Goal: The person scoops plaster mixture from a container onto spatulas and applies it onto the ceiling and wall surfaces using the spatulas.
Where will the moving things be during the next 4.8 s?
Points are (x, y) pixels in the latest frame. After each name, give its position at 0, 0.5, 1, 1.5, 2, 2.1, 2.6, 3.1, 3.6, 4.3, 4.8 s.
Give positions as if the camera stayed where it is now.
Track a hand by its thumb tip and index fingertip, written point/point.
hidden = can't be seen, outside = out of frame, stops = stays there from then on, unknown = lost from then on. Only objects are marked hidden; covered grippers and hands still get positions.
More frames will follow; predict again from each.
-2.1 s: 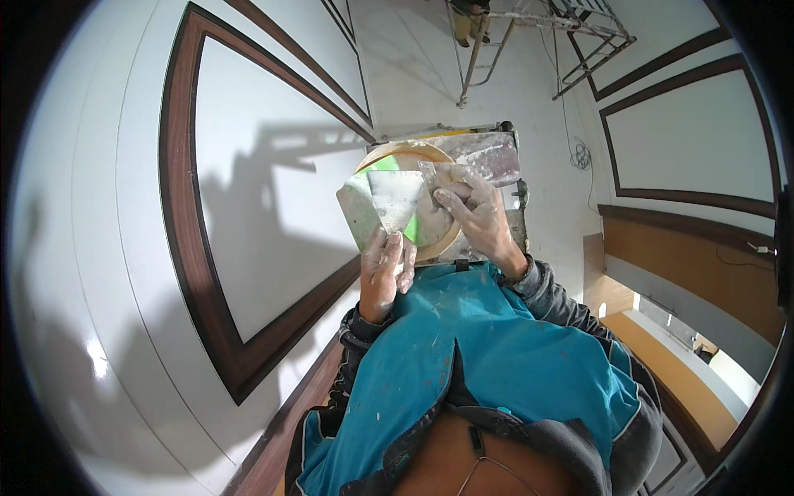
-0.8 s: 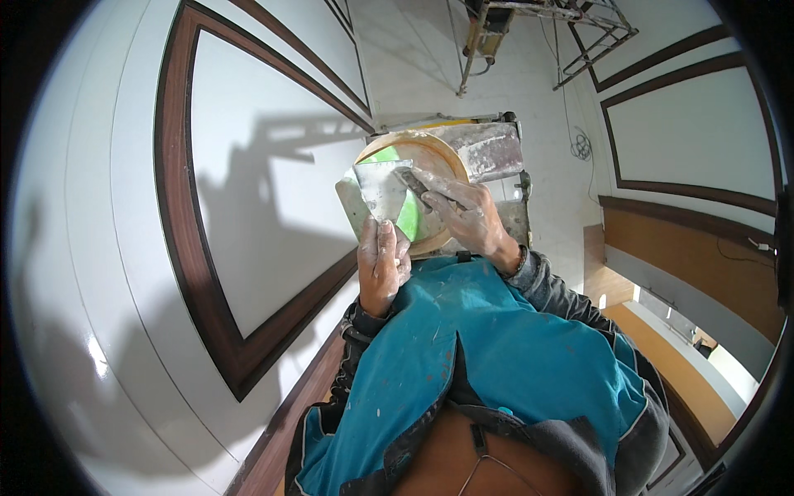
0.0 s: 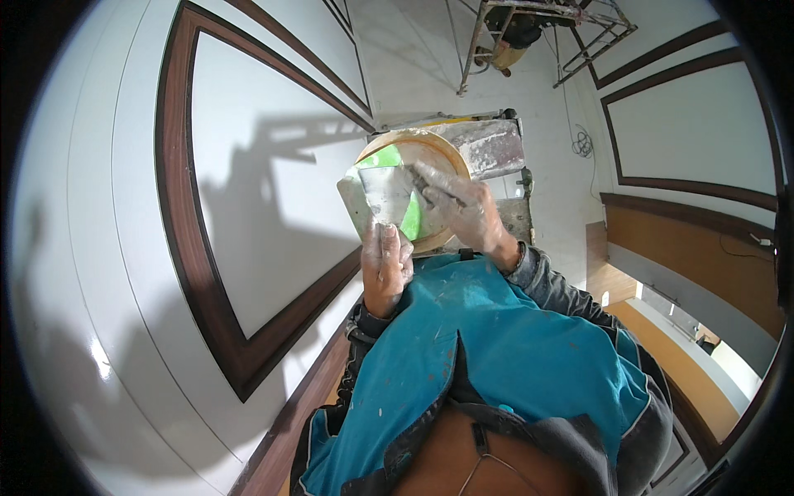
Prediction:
narrow metal putty knife: (424, 187) (420, 189) (423, 182) (409, 197) (420, 173) (418, 184) (408, 184) (425, 169) (406, 195) (417, 187) (408, 201)
left hand: (392, 226)/(384, 205) (396, 227)/(383, 204) (399, 227)/(386, 204) (399, 228)/(384, 200) (405, 231)/(391, 200) (406, 232)/(388, 199) (405, 227)/(390, 197) (404, 223)/(397, 199) (390, 230)/(382, 204) (391, 229)/(368, 196) (388, 235)/(370, 205)
right hand: (431, 198)/(421, 170) (429, 197)/(421, 166) (427, 194)/(416, 166) (421, 202)/(407, 176) (423, 189)/(413, 158) (422, 196)/(410, 162) (426, 197)/(408, 171) (436, 189)/(422, 156) (436, 205)/(407, 182) (442, 207)/(410, 179) (439, 223)/(412, 205)

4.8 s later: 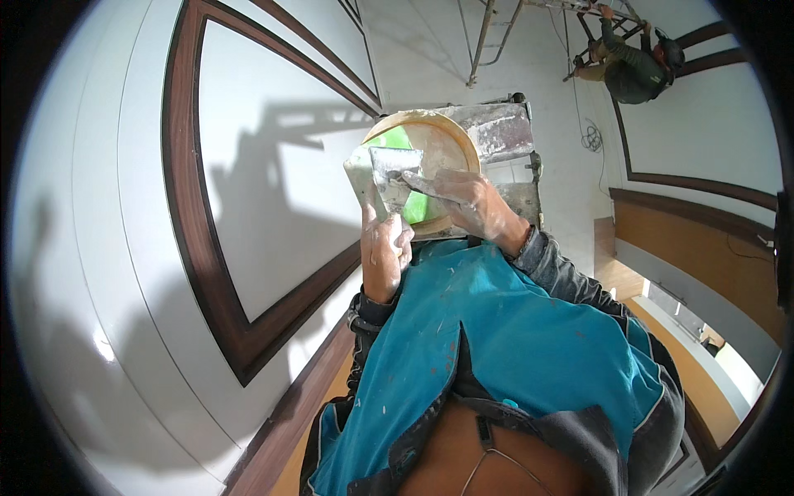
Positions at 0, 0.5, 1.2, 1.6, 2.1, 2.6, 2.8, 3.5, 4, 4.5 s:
wide metal putty knife: (393, 190) (393, 180) (404, 181) (402, 185) (392, 186) (416, 184) (413, 182) (412, 178) (408, 179) (403, 176)
narrow metal putty knife: (414, 181) (412, 191) (433, 148) (408, 171) (427, 170) (459, 148) (458, 150) (444, 157) (450, 152) (430, 175)
left hand: (393, 216)/(377, 186) (393, 206)/(382, 179) (393, 205)/(394, 188) (400, 209)/(376, 175) (388, 212)/(384, 185) (414, 214)/(404, 197) (414, 210)/(413, 200) (416, 210)/(408, 193) (413, 209)/(408, 195) (411, 208)/(399, 189)
right hand: (446, 205)/(418, 185) (443, 199)/(413, 176) (440, 176)/(421, 138) (429, 180)/(408, 153) (445, 174)/(426, 150) (471, 157)/(462, 131) (467, 163)/(461, 140) (448, 169)/(446, 150) (454, 166)/(447, 141) (447, 192)/(431, 170)

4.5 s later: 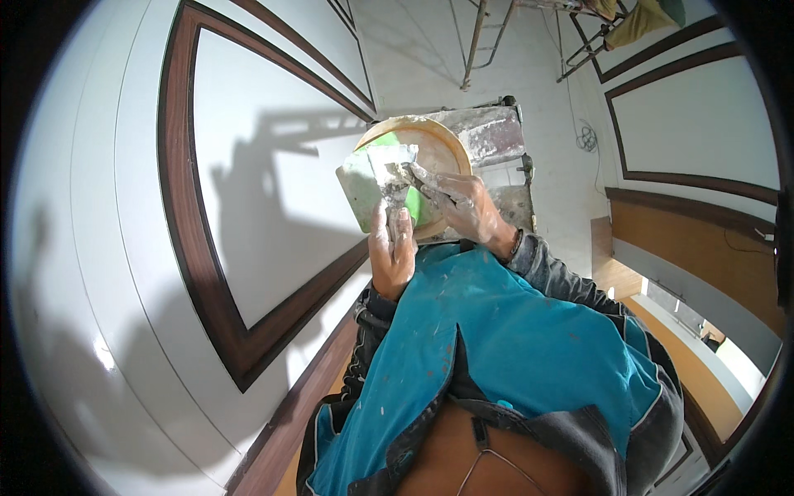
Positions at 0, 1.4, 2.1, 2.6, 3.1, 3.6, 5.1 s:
wide metal putty knife: (393, 182) (401, 184) (393, 183) (393, 180) (400, 178) (409, 178) (409, 180)
narrow metal putty knife: (419, 181) (423, 167) (414, 194) (417, 188) (428, 159) stops
right hand: (437, 197)/(421, 176) (435, 177)/(420, 153) (436, 199)/(417, 177) (433, 195)/(413, 172) (430, 170)/(419, 148) (429, 169)/(423, 150) (428, 170)/(418, 145)

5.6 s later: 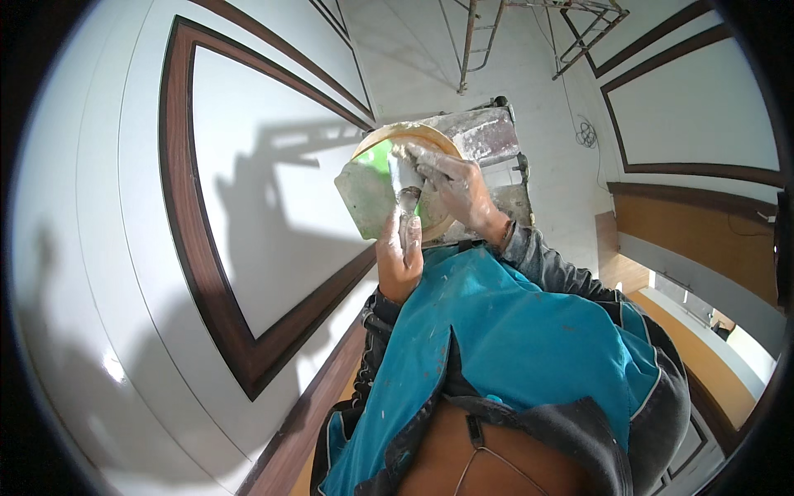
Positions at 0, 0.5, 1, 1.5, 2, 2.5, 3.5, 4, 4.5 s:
wide metal putty knife: (407, 186) (398, 183) (394, 184) (387, 185) (386, 191) (402, 189) (332, 195) (332, 196) (307, 198)
narrow metal putty knife: (419, 166) (418, 178) (416, 181) (406, 199) (429, 161) (407, 174) (453, 145) (481, 132) (474, 144)
left hand: (414, 222)/(398, 203) (407, 220)/(390, 202) (401, 221)/(391, 205) (393, 220)/(390, 208) (384, 221)/(396, 229) (404, 220)/(397, 206) (372, 213)/(355, 211) (372, 214)/(355, 211) (327, 213)/(329, 202)
right hand: (428, 183)/(410, 155) (440, 192)/(417, 165) (436, 195)/(413, 171) (430, 202)/(405, 182) (433, 167)/(423, 154) (418, 178)/(407, 164) (476, 151)/(452, 145) (504, 148)/(487, 141) (483, 145)/(474, 142)

